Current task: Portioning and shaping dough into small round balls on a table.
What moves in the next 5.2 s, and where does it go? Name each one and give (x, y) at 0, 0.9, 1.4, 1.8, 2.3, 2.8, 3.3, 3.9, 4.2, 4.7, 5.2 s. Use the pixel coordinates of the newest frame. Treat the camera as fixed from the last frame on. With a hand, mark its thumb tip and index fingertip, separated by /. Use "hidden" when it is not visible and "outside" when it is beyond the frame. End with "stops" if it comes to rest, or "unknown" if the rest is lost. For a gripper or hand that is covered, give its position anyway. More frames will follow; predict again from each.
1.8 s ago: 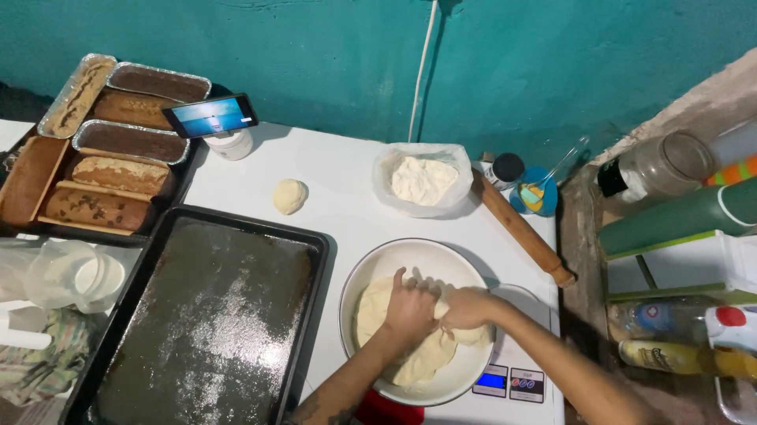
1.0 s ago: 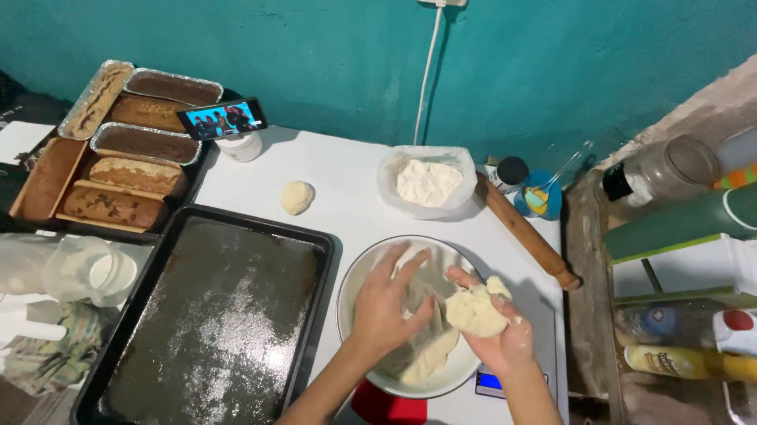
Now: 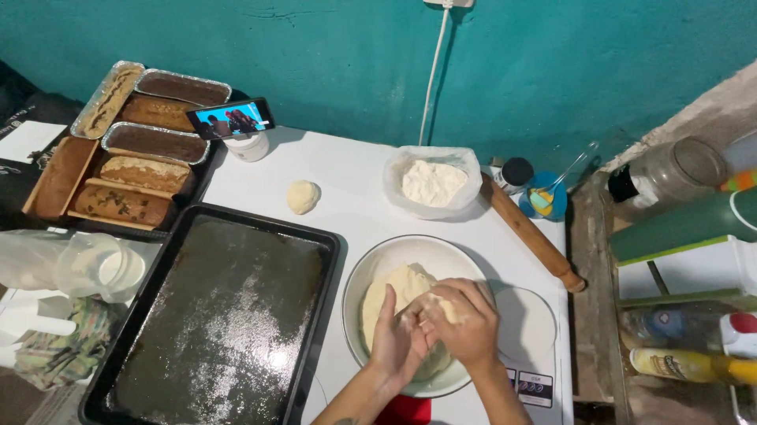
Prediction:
left hand: (384, 288)/(428, 295) (429, 326)/(412, 281) (407, 304)/(398, 266) (399, 290)/(402, 272) (398, 286)/(403, 275) (400, 251)/(419, 241) (416, 274)/(425, 273) (429, 291)/(430, 270) (436, 318)/(421, 254) (427, 317)/(413, 251) (420, 317)/(400, 256)
right hand: (432, 300)/(438, 289) (442, 306)/(442, 300) (446, 231)/(440, 226) (414, 178)/(415, 161) (431, 162)/(430, 152) (430, 289)/(433, 274) (433, 283)/(420, 279) (451, 272)/(438, 269) (421, 316)/(413, 310) (418, 311)/(413, 296) (452, 307)/(448, 296)

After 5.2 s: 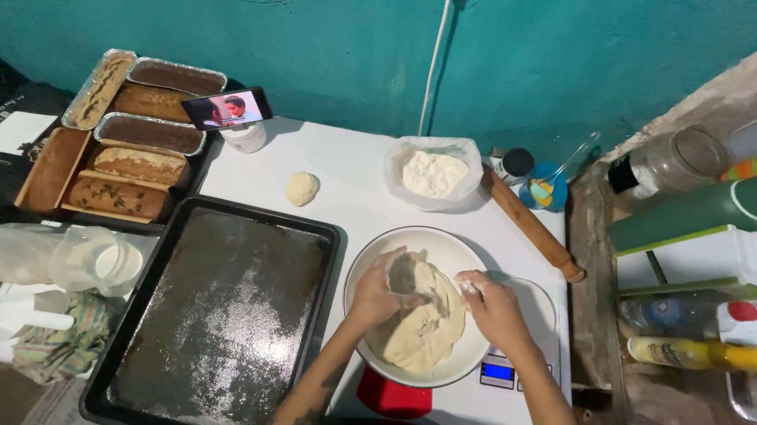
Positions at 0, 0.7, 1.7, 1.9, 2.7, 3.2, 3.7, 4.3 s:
small dough ball: hidden (425, 312) (416, 307) (427, 313) (429, 311) (423, 306) (427, 310) (440, 316)
left hand: (426, 309)/(406, 248) (438, 291)/(437, 287) (386, 268)/(416, 278) (387, 276)/(436, 279) (388, 285)/(429, 278) (391, 284)/(437, 277) (388, 287)/(428, 273) (397, 290)/(442, 287)
right hand: (458, 298)/(454, 288) (447, 303)/(437, 287) (422, 295)/(430, 279) (414, 295)/(416, 282) (415, 290)/(420, 287) (416, 303)/(427, 284) (450, 287)/(439, 279) (426, 292)/(431, 298)

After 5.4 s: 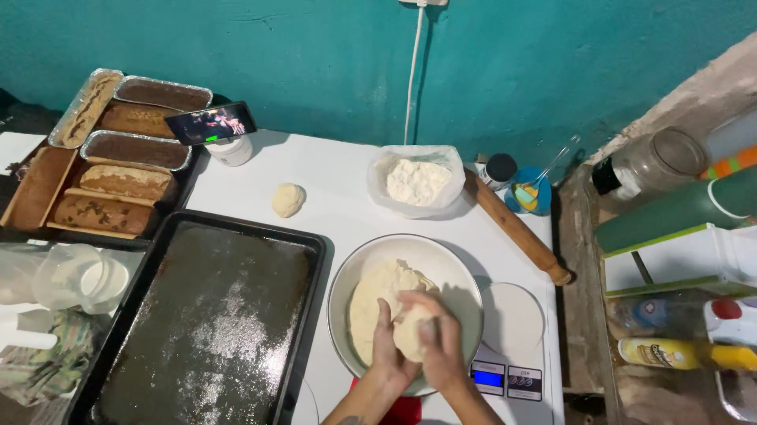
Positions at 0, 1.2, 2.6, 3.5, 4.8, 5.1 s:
small dough ball: (413, 333) (514, 293) (523, 305) stops
left hand: (378, 303)/(421, 299) (396, 322)/(397, 312) (429, 405)/(433, 352) (398, 345)/(395, 319) (419, 345)/(423, 329) (500, 345)/(498, 311)
right hand: (420, 318)/(415, 300) (498, 295)/(525, 268) (430, 361)/(417, 345) (423, 356)/(414, 333) (510, 296)/(516, 285) (511, 302)/(522, 287)

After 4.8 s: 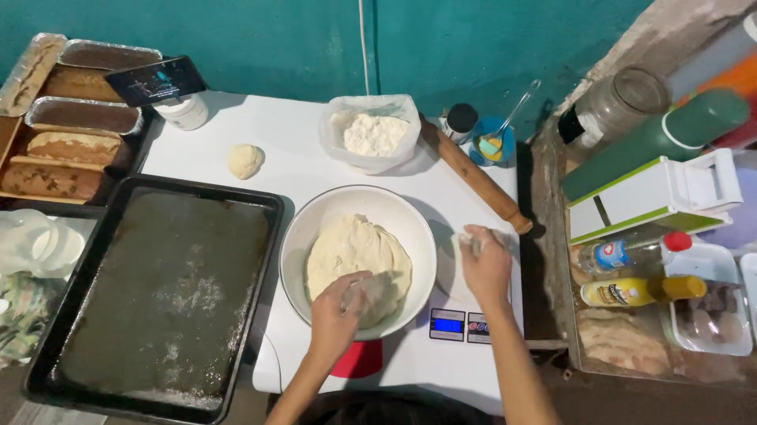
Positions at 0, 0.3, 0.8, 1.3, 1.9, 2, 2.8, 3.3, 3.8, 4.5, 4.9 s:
small dough ball: (477, 249) (476, 251) (464, 271) (414, 289) (369, 313) (356, 308) (374, 293) (461, 259) (465, 257) stops
left hand: (361, 289)/(365, 273) (440, 284)/(439, 251) (479, 296)/(469, 279) (437, 320)/(435, 302) (392, 303)/(388, 299) (365, 284)/(373, 282) (351, 285)/(379, 279) (318, 279)/(335, 271) (325, 279)/(330, 272) (333, 277)/(334, 271) (363, 271)/(366, 255)
right hand: (459, 240)/(465, 229) (467, 251)/(480, 236) (449, 256)/(462, 247) (404, 281)/(421, 279) (421, 211)/(426, 212) (389, 221)/(401, 213) (356, 281)/(367, 275) (463, 242)/(467, 242) (453, 253)/(449, 246) (379, 289)/(372, 263) (466, 263)/(479, 240)

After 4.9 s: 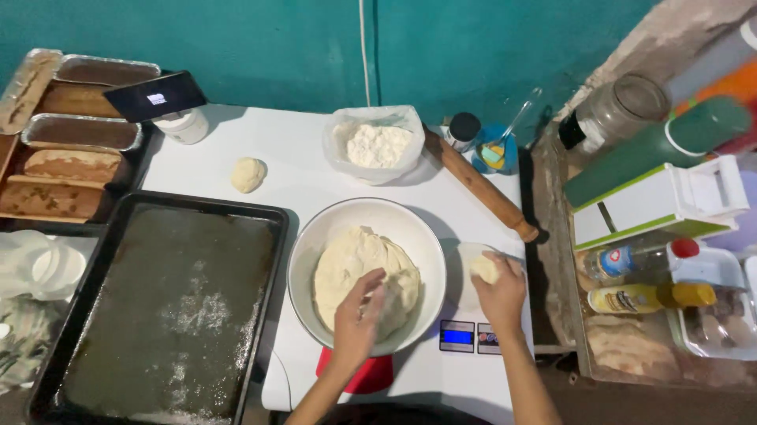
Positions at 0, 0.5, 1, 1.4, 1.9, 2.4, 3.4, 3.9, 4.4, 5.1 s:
small dough ball: (483, 269) (352, 259) (288, 177) stops
small dough ball: hidden hidden hidden hidden hidden (374, 249) (393, 260) hidden hidden (415, 263)
large dough mass: (367, 280) (367, 280) (367, 280) (365, 271) (364, 291) (370, 301) (377, 301) (375, 298) (375, 293) (361, 274)
left hand: (378, 288)/(379, 270) (359, 236)/(346, 225) (295, 189)/(284, 167) (321, 200)/(317, 174) (313, 229)/(321, 199) (384, 279)/(344, 213) (408, 282)/(395, 237) (408, 267)/(406, 249) (405, 265)/(399, 255) (383, 286)/(374, 209)
right hand: (476, 274)/(489, 251) (424, 271)/(427, 241) (394, 275)/(395, 273) (338, 249)/(356, 212) (331, 274)/(333, 250) (360, 248)/(363, 233) (401, 261)/(393, 238) (401, 259)/(368, 221) (411, 261)/(413, 254) (442, 253)/(404, 236)

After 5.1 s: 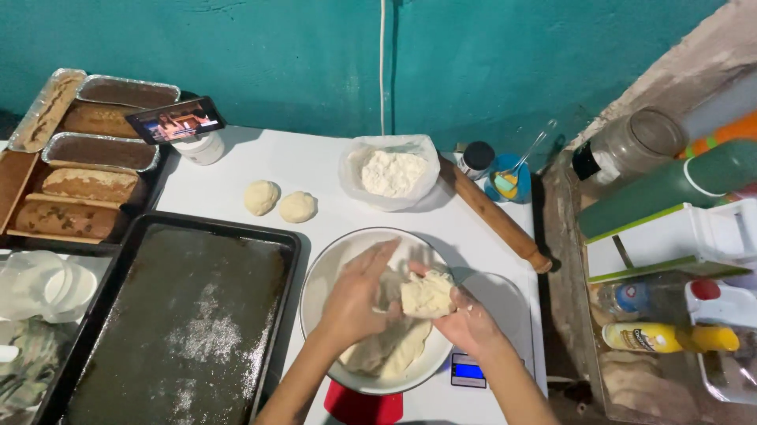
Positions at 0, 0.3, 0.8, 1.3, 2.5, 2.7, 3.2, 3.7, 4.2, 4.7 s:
small dough ball: (427, 295) (414, 330) (387, 323) (384, 319) (489, 307) stops
left hand: (396, 322)/(389, 243) (433, 346)/(424, 304) (337, 294)/(394, 289) (351, 299)/(398, 284) (341, 301)/(359, 297) (336, 297)/(353, 294) (359, 309)/(369, 310) (350, 301)/(367, 303) (352, 282)/(368, 267) (360, 290)/(373, 280)
right hand: (458, 292)/(418, 270) (447, 318)/(403, 310) (379, 326)/(394, 283) (383, 332)/(380, 301) (478, 290)/(485, 266) (438, 253)/(445, 239) (392, 177)/(388, 161) (393, 154)/(387, 146) (375, 310)/(372, 289) (380, 291)/(371, 275)

